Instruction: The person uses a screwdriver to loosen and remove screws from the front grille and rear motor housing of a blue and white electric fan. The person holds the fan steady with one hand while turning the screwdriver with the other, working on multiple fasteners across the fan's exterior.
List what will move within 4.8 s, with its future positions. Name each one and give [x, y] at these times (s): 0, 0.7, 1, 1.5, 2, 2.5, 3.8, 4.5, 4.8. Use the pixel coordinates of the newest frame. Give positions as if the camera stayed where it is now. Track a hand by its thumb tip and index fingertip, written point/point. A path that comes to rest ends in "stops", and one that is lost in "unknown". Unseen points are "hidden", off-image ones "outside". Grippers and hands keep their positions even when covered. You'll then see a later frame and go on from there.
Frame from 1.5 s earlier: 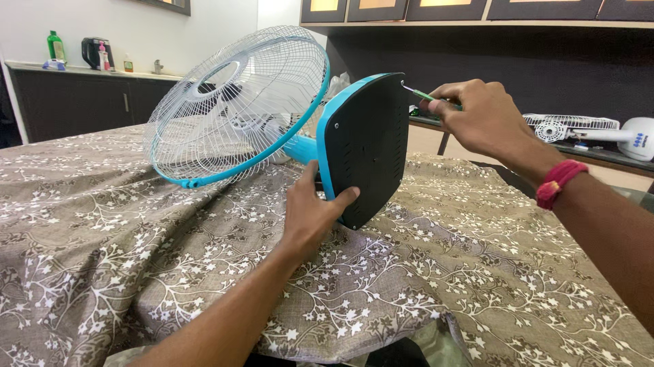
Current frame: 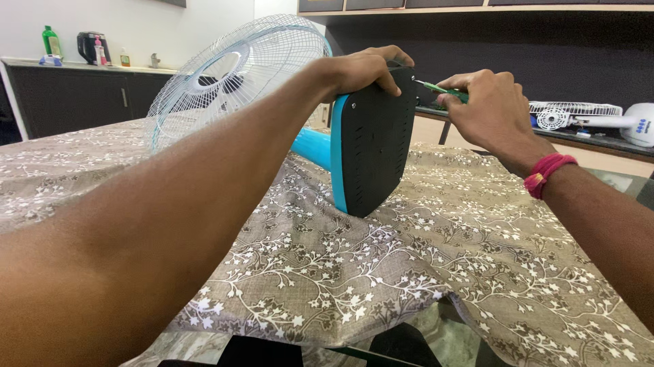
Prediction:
blue and white table fan: [305, 141] [310, 145] [306, 143] [307, 144] [307, 143] [304, 144] [292, 138] [294, 138] [290, 140]
green screwdriver: [446, 92] [448, 90] [447, 89] [447, 90] [444, 88] [436, 88] [429, 192] [388, 227] [384, 229]
left hand: [397, 93]/[406, 62] [398, 92]/[411, 59] [392, 96]/[409, 59] [392, 96]/[406, 60] [391, 97]/[409, 60] [387, 98]/[413, 63] [383, 126]/[358, 93] [369, 183]/[345, 191] [363, 177]/[337, 198]
right hand: [443, 100]/[442, 91] [449, 98]/[448, 91] [449, 98]/[447, 90] [448, 100]/[447, 92] [446, 96]/[445, 88] [444, 87]/[440, 111] [427, 202]/[429, 197] [388, 233]/[387, 227] [387, 234]/[386, 230]

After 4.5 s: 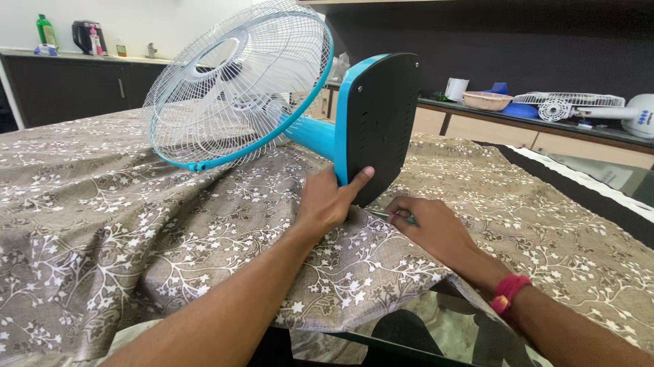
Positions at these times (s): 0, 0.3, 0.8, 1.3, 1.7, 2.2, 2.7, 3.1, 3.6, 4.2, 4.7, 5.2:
green screwdriver: [389, 215] [385, 217] [384, 221] [378, 213] [368, 212] [368, 213] [385, 190] [426, 192] stops
left hand: [371, 170]/[346, 179] [366, 164]/[338, 186] [366, 164]/[339, 184] [362, 160]/[338, 189] [357, 155]/[332, 184] [354, 152]/[334, 178] [360, 156]/[333, 181] [362, 165]/[331, 187] [364, 197]/[344, 176] [362, 198]/[345, 180] [358, 204]/[342, 178] [357, 210]/[340, 177]
right hand: [389, 220]/[388, 215] [389, 221]/[387, 218] [385, 226]/[384, 220] [378, 220]/[379, 209] [378, 214]/[377, 231] [377, 213]/[373, 220] [395, 193]/[395, 207] [422, 201]/[426, 190] [418, 194]/[420, 189] [419, 193]/[421, 191] [421, 195]/[427, 196] [425, 186]/[423, 199]

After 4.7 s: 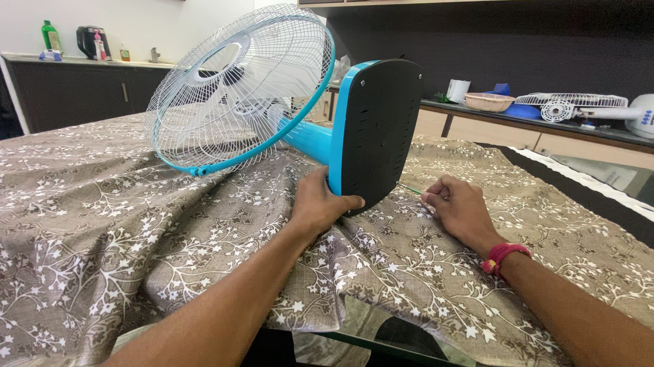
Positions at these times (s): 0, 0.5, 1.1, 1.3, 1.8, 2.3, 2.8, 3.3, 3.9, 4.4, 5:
green screwdriver: [421, 193] [424, 195] [419, 192] [423, 195] [420, 192] [421, 191] [423, 192] [417, 192] [423, 183] [445, 104] [454, 85]
left hand: [360, 206]/[344, 180] [359, 211]/[342, 179] [356, 212]/[341, 179] [357, 215]/[340, 180] [356, 213]/[339, 181] [358, 214]/[341, 182] [356, 213]/[341, 183] [363, 170]/[334, 163] [423, 62]/[418, 57] [404, 67]/[416, 64] [397, 64]/[406, 69]
right hand: [423, 196]/[430, 197] [427, 188]/[425, 201] [423, 189]/[426, 201] [423, 184]/[425, 204] [419, 192]/[422, 193] [420, 188]/[418, 203] [420, 195]/[424, 196] [413, 188]/[420, 199] [425, 184]/[423, 184] [451, 114]/[445, 110] [454, 89]/[454, 85]

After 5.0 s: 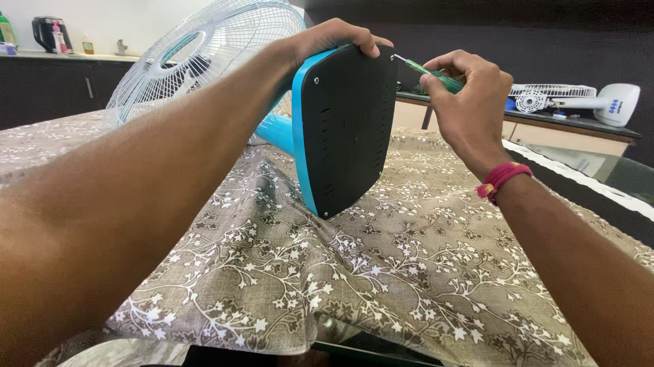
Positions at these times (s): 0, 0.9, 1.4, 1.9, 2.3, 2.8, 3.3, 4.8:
green screwdriver: [429, 73] [429, 73] [418, 64] [409, 69] [415, 73] [428, 66] [420, 72] [432, 65]
left hand: [370, 52]/[380, 58] [359, 35]/[370, 65] [358, 45]/[366, 69] [355, 41]/[363, 61] [358, 42]/[368, 55] [363, 41]/[370, 68] [358, 43]/[367, 61] [364, 42]/[375, 59]
right hand: [429, 78]/[430, 73] [425, 75]/[426, 69] [427, 67]/[426, 69] [423, 64]/[416, 80] [424, 61]/[421, 88] [438, 52]/[421, 80] [427, 80]/[412, 67] [437, 64]/[437, 65]

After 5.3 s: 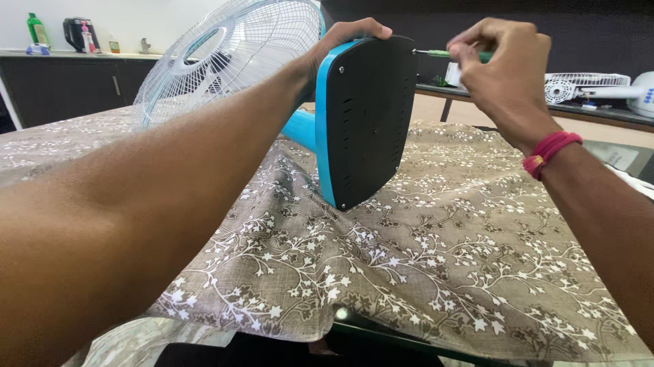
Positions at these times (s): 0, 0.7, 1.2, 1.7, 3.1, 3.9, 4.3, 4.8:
blue and white table fan: [295, 125] [295, 128] [295, 128] [294, 125] [280, 122] stops
green screwdriver: [450, 54] [444, 64] [441, 54] [444, 62] [374, 98] [458, 101] [453, 112] [416, 127]
left hand: [380, 29]/[393, 53] [382, 32]/[395, 55] [377, 32]/[392, 54] [372, 23]/[387, 54] [337, 125]/[315, 97] [341, 133]/[271, 88] [337, 128]/[298, 109] [259, 124]/[252, 121]
right hand: [456, 47]/[454, 49] [451, 63]/[454, 50] [457, 46]/[458, 46] [454, 45]/[455, 53] [385, 100]/[381, 112] [458, 107]/[449, 116] [461, 113]/[444, 122] [422, 136]/[415, 142]

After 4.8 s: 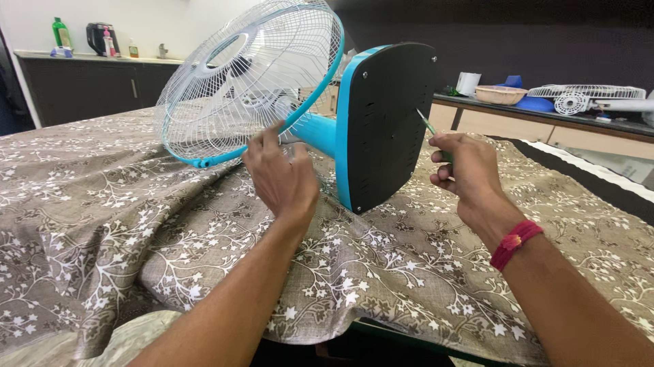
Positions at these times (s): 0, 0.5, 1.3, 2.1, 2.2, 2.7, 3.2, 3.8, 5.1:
green screwdriver: [434, 134] [428, 130] [421, 121] [430, 90] [430, 89] [429, 90] [401, 67] [378, 77] [370, 77]
left hand: [285, 125]/[278, 122] [325, 156]/[319, 161] [363, 169]/[362, 106] [360, 167]/[360, 107] [360, 168]/[360, 108] [366, 175]/[359, 108] [343, 158]/[338, 98] [326, 165]/[317, 98] [329, 171]/[318, 98]
right hand: [439, 143]/[433, 148] [426, 140]/[434, 137] [422, 119]/[430, 112] [432, 74]/[438, 86] [430, 76]/[438, 88] [428, 76]/[441, 84] [397, 51]/[411, 61] [373, 66]/[393, 78] [362, 69]/[377, 71]

